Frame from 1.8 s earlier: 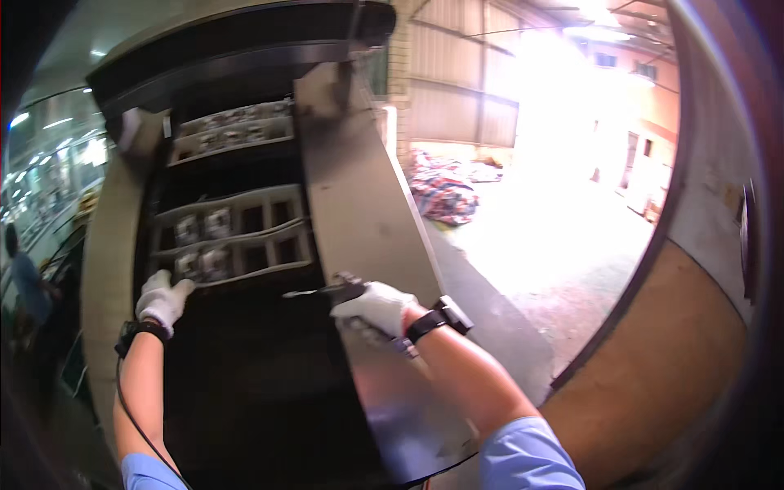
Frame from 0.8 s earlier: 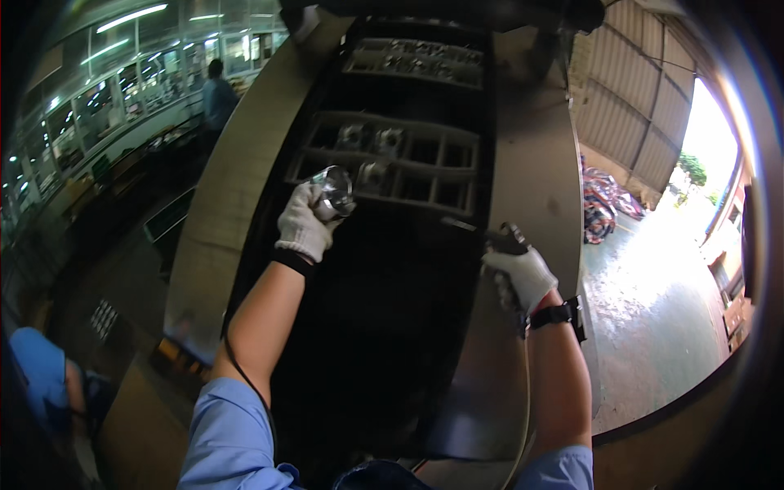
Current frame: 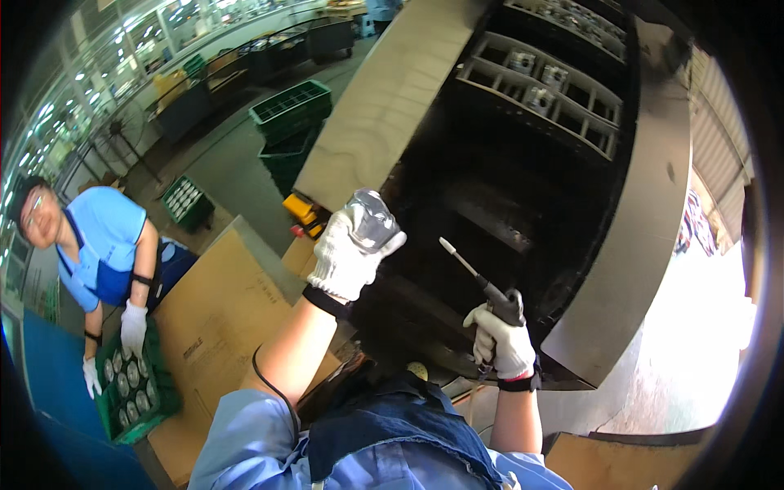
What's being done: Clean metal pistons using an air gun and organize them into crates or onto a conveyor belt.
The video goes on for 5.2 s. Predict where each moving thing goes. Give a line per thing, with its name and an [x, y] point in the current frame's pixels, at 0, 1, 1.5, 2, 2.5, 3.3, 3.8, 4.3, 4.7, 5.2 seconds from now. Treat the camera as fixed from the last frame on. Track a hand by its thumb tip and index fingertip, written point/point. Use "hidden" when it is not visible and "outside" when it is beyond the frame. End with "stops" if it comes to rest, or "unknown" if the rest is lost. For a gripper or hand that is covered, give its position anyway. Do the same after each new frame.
black air gun: [500, 301] [322, 359] [484, 301] [574, 323] [587, 313] [465, 303] [360, 308] [304, 351] [365, 318] [603, 311]
metal piston: [371, 220] [224, 347] hidden hidden hidden hidden hidden hidden hidden hidden
metal piston: [538, 98] [538, 98] [538, 98] [529, 106] [526, 132] [278, 224] [210, 278] [211, 339] [206, 333] [197, 323]
left hand: [353, 205]/[368, 203] [248, 360]/[213, 327] [255, 297]/[226, 270] [522, 112]/[502, 102] [508, 143]/[516, 130] [313, 263]/[277, 197] [215, 273]/[230, 259] [238, 339]/[202, 328] [235, 295]/[201, 273] [509, 89]/[480, 69]
right hand: [473, 321]/[470, 326] [320, 366]/[319, 375] [465, 321]/[463, 315] [556, 332]/[551, 333] [563, 313]/[557, 315] [438, 328]/[431, 329] [348, 332]/[352, 336] [294, 371]/[309, 369] [352, 340]/[346, 323] [586, 317]/[582, 323]

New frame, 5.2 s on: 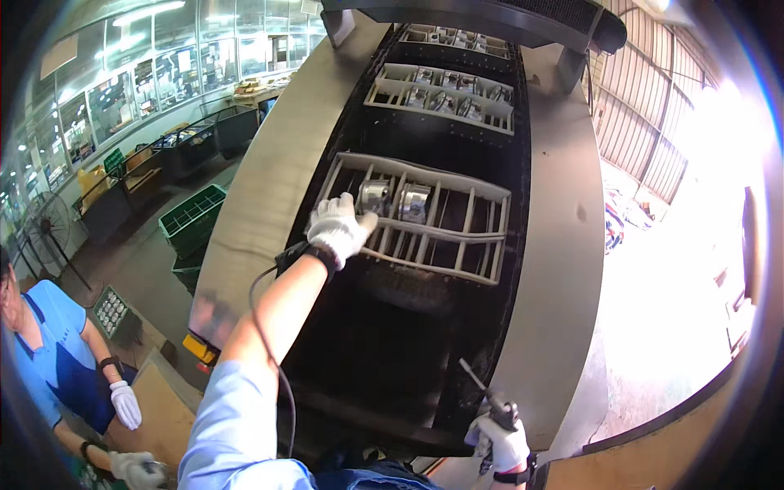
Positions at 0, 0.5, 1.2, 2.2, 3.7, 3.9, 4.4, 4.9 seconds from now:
black air gun: [500, 410] [494, 411] [333, 400] [230, 453] [505, 370] [506, 373] [420, 337] [375, 384]
metal piston: [375, 196] [353, 217] [257, 359] [152, 462] hidden hidden hidden hidden
metal piston: [414, 203] [414, 203] [414, 203] [414, 203] [405, 209] [410, 212] [348, 275] [252, 313]
left hand: [372, 218]/[344, 199] [339, 226]/[345, 212] [256, 358]/[254, 344] [163, 464]/[141, 449] [403, 228]/[380, 219] [408, 215]/[400, 210] [341, 289]/[342, 257] [234, 304]/[247, 296]
right hand: [481, 421]/[479, 426] [474, 419]/[471, 424] [328, 417]/[332, 425] [236, 480]/[244, 479] [490, 379]/[489, 386] [484, 384]/[484, 389] [399, 354]/[403, 363] [356, 402]/[363, 410]

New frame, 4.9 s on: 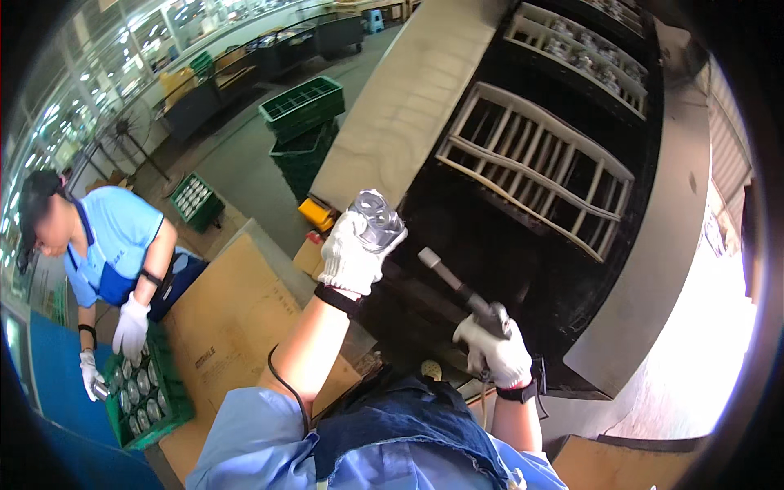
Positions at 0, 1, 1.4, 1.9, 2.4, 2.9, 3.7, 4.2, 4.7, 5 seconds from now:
black air gun: [486, 315] [408, 357] [381, 326] [316, 366] [325, 365] [334, 360] [382, 329] [390, 322] [400, 316] [398, 313]
metal piston: [376, 220] [258, 315] [255, 329] [260, 351] [260, 354] [252, 342] [258, 351] hidden hidden hidden
left hand: [355, 208]/[369, 202] [268, 333]/[243, 310] [265, 348]/[237, 330] [271, 349]/[249, 348] [257, 336]/[234, 336] [256, 331]/[240, 330] [335, 304]/[317, 291] [339, 300]/[321, 287] [344, 295]/[326, 282] [341, 293]/[327, 280]
right hand: [464, 329]/[466, 338] [392, 385]/[395, 386] [369, 352]/[368, 357] [315, 387]/[330, 387] [323, 386]/[335, 382] [330, 380]/[341, 375] [377, 347]/[375, 341] [384, 342]/[380, 339] [390, 336]/[387, 331] [391, 333]/[388, 329]

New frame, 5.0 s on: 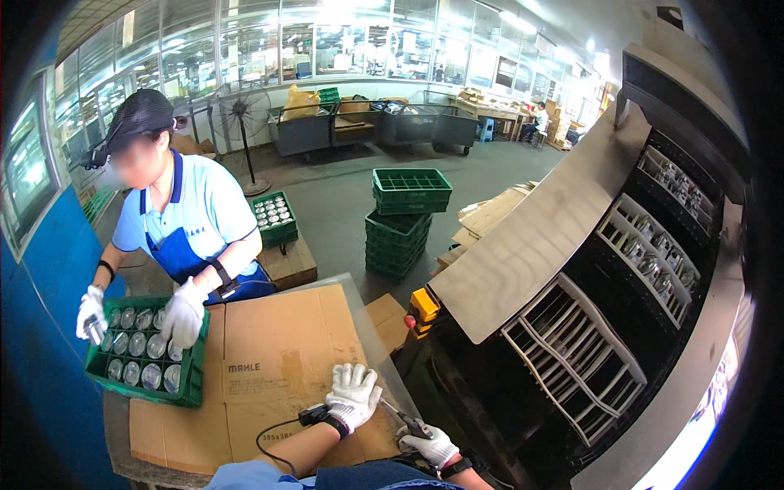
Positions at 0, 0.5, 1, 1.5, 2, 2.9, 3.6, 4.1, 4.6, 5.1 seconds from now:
black air gun: [414, 426] [417, 426] [423, 423] [546, 411] [696, 292] [689, 350] [688, 345] [664, 372] [585, 423] [572, 418]
metal piston: [633, 251] [633, 251] [633, 251] [633, 251] [633, 251] [633, 251] [606, 243] [651, 303] [594, 351] [495, 326]
left hand: [378, 391]/[371, 375] [381, 389]/[376, 375] [385, 386]/[380, 373] [379, 385]/[372, 370] [377, 375]/[372, 361] [609, 238]/[600, 228] [599, 235]/[588, 234] [620, 275]/[619, 272] [570, 349]/[569, 321] [454, 305]/[480, 313]
right hand: [401, 438]/[399, 434] [404, 438]/[401, 435] [411, 435]/[409, 431] [532, 425]/[531, 421] [683, 304]/[677, 318] [679, 356]/[674, 366] [680, 355]/[675, 366] [658, 376]/[649, 382] [572, 430]/[566, 439] [549, 428]/[543, 434]

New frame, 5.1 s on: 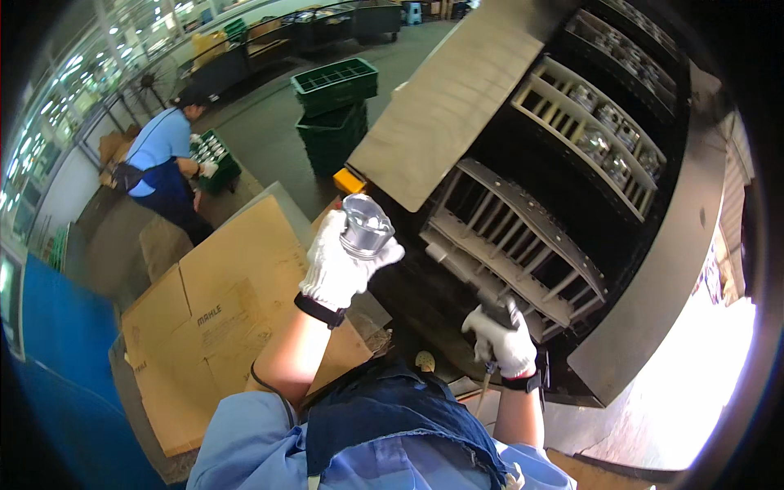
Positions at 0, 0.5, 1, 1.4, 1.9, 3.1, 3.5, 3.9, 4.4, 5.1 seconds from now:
black air gun: [496, 310] [420, 310] [363, 336] [591, 294] [618, 325] [525, 283] [457, 301] [455, 279] [614, 259] [644, 291]
metal piston: [365, 227] [277, 275] [259, 295] stops
metal piston: [594, 146] [594, 146] [594, 146] [594, 146] [588, 150] [397, 195] [311, 235] [317, 250] [301, 259] [301, 259]
left hand: [336, 211]/[369, 211] [287, 284]/[270, 249] [275, 308]/[252, 265] [338, 218]/[317, 194] [589, 151]/[567, 139] [368, 174]/[398, 178] [323, 246]/[296, 211] [320, 280]/[300, 216] [330, 229]/[307, 207] [612, 181]/[586, 174]
right hand: [470, 323]/[467, 329] [407, 330]/[405, 326] [356, 347]/[358, 348] [566, 308]/[563, 302] [604, 327]/[600, 329] [494, 308]/[490, 312] [439, 313]/[440, 323] [431, 302]/[427, 309] [593, 268]/[589, 268] [631, 289]/[627, 296]

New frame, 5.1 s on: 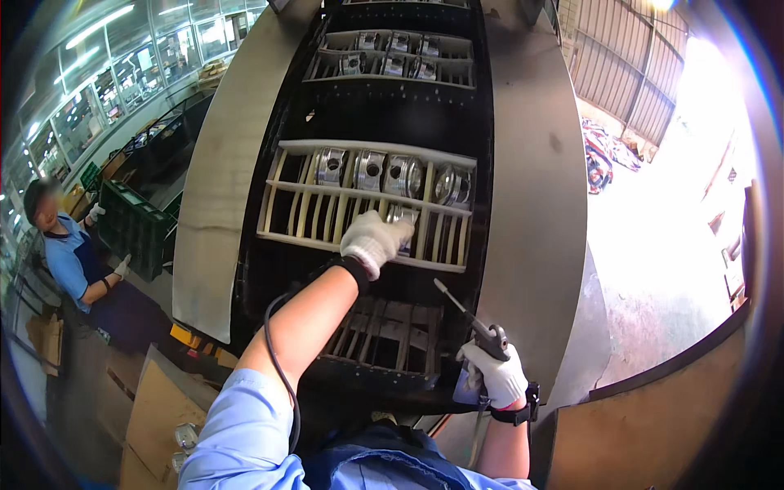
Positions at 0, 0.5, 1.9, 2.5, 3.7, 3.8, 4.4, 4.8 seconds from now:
black air gun: [489, 338] [377, 334] [240, 459] [510, 286] [316, 331] [320, 333] [239, 433] [312, 342]
metal piston: [401, 225] [287, 286] [159, 485] hidden hidden hidden hidden hidden
metal piston: [330, 168] [330, 168] [330, 168] [330, 168] [234, 290] [205, 305] [165, 424] [179, 442]
left hand: [408, 225]/[379, 232] [297, 283]/[289, 272] [176, 483]/[144, 478] [188, 349]/[167, 334] [231, 283]/[230, 283] [204, 297]/[208, 297] [171, 419]/[142, 403] [174, 397]/[146, 384]
right hand: [466, 349]/[467, 355] [359, 358]/[364, 366] [238, 472]/[246, 466] [489, 298]/[489, 309] [308, 356]/[316, 366] [306, 359]/[313, 369] [235, 454]/[237, 449] [306, 365]/[302, 347]

